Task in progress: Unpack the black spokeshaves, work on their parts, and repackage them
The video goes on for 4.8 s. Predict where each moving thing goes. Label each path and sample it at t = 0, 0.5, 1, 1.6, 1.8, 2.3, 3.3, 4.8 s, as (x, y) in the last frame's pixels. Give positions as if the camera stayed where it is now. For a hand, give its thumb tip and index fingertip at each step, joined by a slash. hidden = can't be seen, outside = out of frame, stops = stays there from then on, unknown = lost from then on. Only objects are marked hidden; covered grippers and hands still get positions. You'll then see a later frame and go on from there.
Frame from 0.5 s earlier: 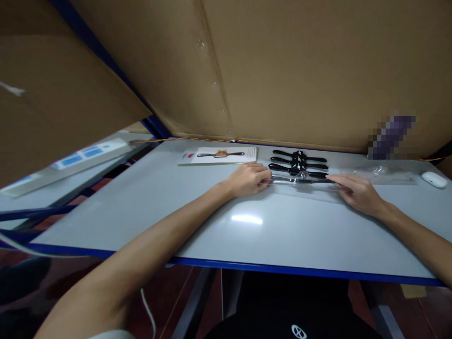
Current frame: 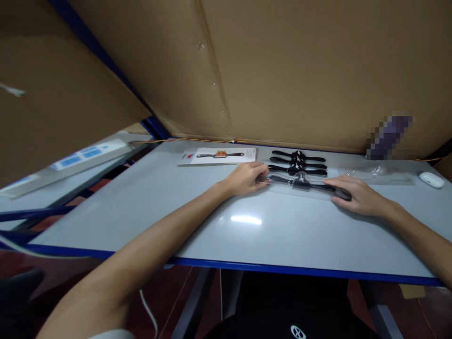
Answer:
black spokeshave: (301, 183) (301, 184) (300, 185) (295, 180) (294, 180) (295, 180) (299, 189) (301, 199)
clear plastic sleeve: (305, 185) (326, 171) (377, 173) stops
left hand: (268, 181)/(262, 179) (268, 176)/(275, 163) (274, 186)/(281, 187) (273, 183)/(277, 185) (272, 185)/(279, 183) (272, 183)/(279, 180) (291, 194)/(290, 188) (300, 208)/(293, 199)
right hand: (332, 196)/(318, 182) (355, 178)/(347, 164) (409, 176)/(393, 166) unknown

